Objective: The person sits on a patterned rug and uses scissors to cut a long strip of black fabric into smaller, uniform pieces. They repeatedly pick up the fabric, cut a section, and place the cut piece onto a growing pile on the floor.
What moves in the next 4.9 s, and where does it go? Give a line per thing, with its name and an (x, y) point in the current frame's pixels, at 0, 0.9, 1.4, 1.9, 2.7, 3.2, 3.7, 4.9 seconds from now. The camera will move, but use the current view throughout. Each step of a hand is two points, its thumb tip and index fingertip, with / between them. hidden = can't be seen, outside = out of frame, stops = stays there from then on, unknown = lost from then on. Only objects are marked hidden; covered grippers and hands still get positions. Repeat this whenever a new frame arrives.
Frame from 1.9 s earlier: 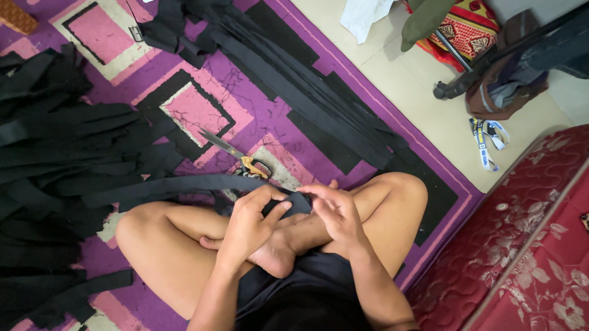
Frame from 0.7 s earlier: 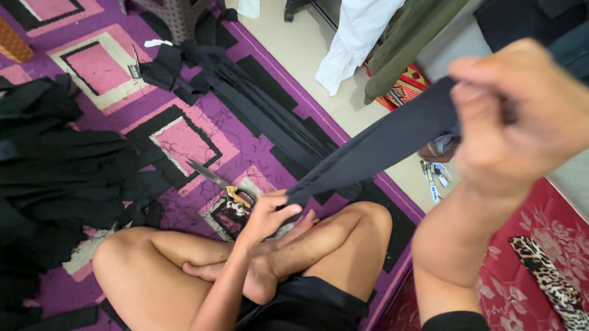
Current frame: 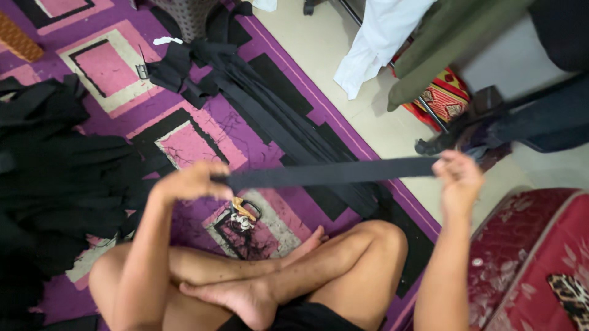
black fabric strip: (327, 173) (276, 118) hidden hidden hidden hidden hidden hidden
doubled black fabric strip: hidden hidden hidden (11, 186) outside (7, 171) outside (98, 190)
left hand: (228, 193)/(228, 184) (242, 121)/(241, 111) (91, 193)/(87, 202) (98, 174)/(101, 174) (136, 167)/(139, 156) (150, 172)/(150, 174) (141, 169)/(134, 166) (191, 202)/(191, 202)
right hand: (433, 166)/(441, 157) (342, 191)/(349, 178) (192, 216)/(186, 208) (120, 175)/(115, 161) (140, 163)/(134, 157) (146, 161)/(153, 159) (150, 155)/(151, 150) (193, 200)/(190, 192)

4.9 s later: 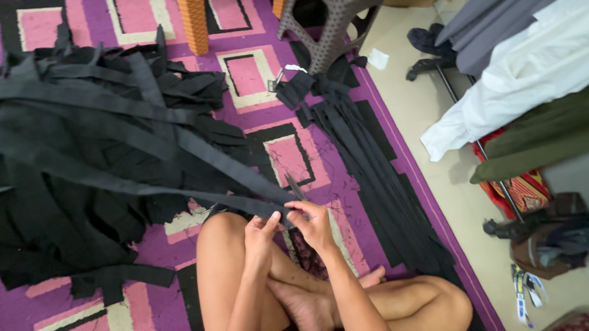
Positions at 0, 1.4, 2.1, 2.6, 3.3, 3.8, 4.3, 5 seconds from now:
doubled black fabric strip: (221, 179) (509, 313) (573, 248) (537, 226) (496, 201) (559, 274) (535, 289) (587, 269)
left hand: (279, 215)/(278, 215) (465, 311)/(454, 289) (404, 287)/(407, 282) (327, 276)/(336, 253) (375, 265)/(366, 255) (451, 273)/(447, 237) (485, 270)/(488, 258) (325, 241)/(328, 237)
right hand: (290, 212)/(288, 205) (526, 305)/(539, 297) outside unknown

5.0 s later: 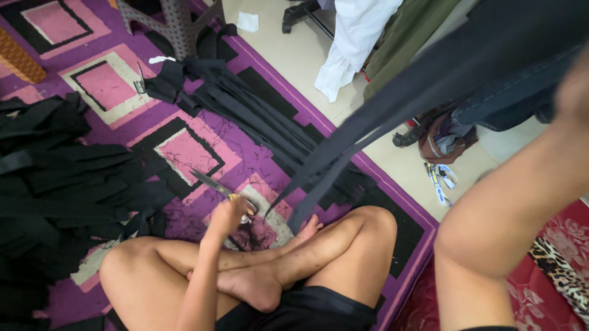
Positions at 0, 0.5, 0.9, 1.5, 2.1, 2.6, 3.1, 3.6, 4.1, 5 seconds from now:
doubled black fabric strip: (373, 124) (369, 105) (359, 131) (263, 157) (263, 139) (259, 135) hidden hidden hidden hidden
black fabric strip: hidden hidden hidden hidden hidden hidden hidden outside outside (38, 213)
black fabric strip: hidden hidden hidden hidden hidden hidden outside (38, 186) (50, 176) (83, 169)
left hand: (247, 205)/(249, 200) (307, 182)/(315, 173) (228, 175)/(233, 169) (197, 122)/(197, 118) (216, 107)/(207, 90) (225, 175)/(212, 164) (104, 230)/(79, 240) (100, 218)/(99, 219) (114, 209)/(111, 209) (199, 208)/(179, 196)
right hand: (466, 33)/(486, 17) (435, 58)/(454, 38) (482, 102)/(493, 82) (344, 209)/(347, 203) (337, 201)/(345, 194) (278, 191)/(279, 185) (115, 213)/(107, 199) (117, 207)/(119, 198) (121, 182)/(121, 176) (218, 214)/(219, 211)

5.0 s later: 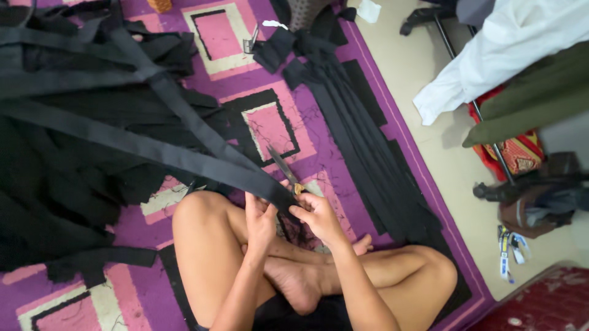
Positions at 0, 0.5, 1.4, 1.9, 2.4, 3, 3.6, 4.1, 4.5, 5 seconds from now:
black fabric strip: (156, 150) (278, 195) (281, 212) (330, 163) (342, 146) (338, 141) (347, 154) hidden hidden hidden
black fabric strip: (189, 115) (252, 145) (304, 177) (304, 177) (304, 177) (304, 177) (283, 180) (275, 202) (237, 169) (214, 161)
left hand: (279, 197)/(265, 178) (301, 204)/(302, 188) (129, 159)/(137, 148) (273, 100)/(272, 104) (299, 81)/(298, 84) (299, 83)/(295, 76) (294, 179)/(290, 171) (280, 192)/(281, 188) (230, 163)/(230, 163) (209, 162)/(208, 160)
right hand: (291, 210)/(292, 206) (341, 248)/(344, 245) (409, 258)/(410, 252) (401, 240)/(404, 237) (392, 242)/(395, 239) (388, 238)/(391, 238) (320, 215)/(327, 211) (304, 177)/(305, 171) (215, 142)/(207, 121) (256, 134)/(254, 130)

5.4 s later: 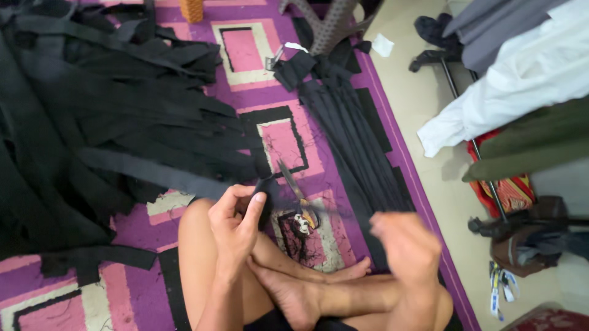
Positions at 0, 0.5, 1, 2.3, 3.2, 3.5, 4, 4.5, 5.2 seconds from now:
black fabric strip: (265, 198) (326, 229) (398, 284) (342, 256) (170, 259) (284, 188) (306, 255) (452, 246) (358, 249)
black fabric strip: (189, 182) (377, 245) (331, 272) (348, 278) (189, 296) (289, 200) (288, 305) (450, 249) (362, 253)
left hand: (260, 195)/(256, 195) (323, 227)/(317, 228) (389, 268)/(394, 258) (340, 254)/(339, 239) (152, 247)/(117, 241) (275, 200)/(266, 183) (369, 255)/(377, 228) (331, 229)/(344, 225) (352, 251)/(364, 234)
right hand: (387, 224)/(385, 216) outside/(434, 318) (429, 267)/(448, 265) (396, 246)/(394, 243) (290, 227)/(282, 219) (310, 234)/(307, 205) (400, 241)/(415, 234) outside (355, 264)/(364, 248)

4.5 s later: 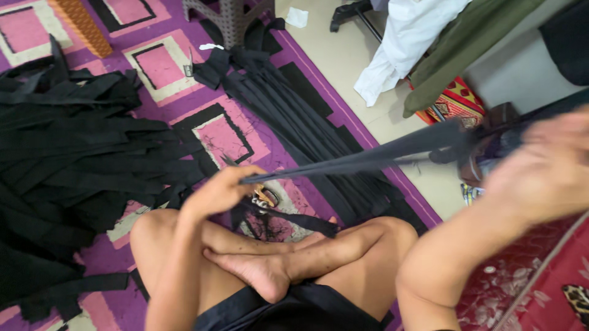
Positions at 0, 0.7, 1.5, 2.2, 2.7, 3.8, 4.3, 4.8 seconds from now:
black fabric strip: (354, 164) (277, 196) (293, 202) (285, 167) (263, 164) (280, 143) hidden hidden
black fabric strip: (354, 167) (282, 199) (294, 210) (285, 170) (263, 165) (281, 145) hidden hidden
black fabric strip: hidden hidden hidden hidden hidden hidden (129, 175) (142, 169)
left hand: (254, 187)/(264, 180) (265, 198)/(274, 180) (281, 208)/(282, 197) (232, 145)/(235, 140) (208, 132)/(209, 131) (187, 146)/(179, 140) (127, 173)/(121, 181) (126, 168)/(128, 171)
right hand: (509, 123)/(539, 114) (285, 211)/(288, 195) (305, 202)/(303, 191) (324, 195)/(329, 177) (315, 198)/(319, 194) (317, 192)/(323, 182) (188, 187)/(185, 174) (174, 159)/(175, 152)

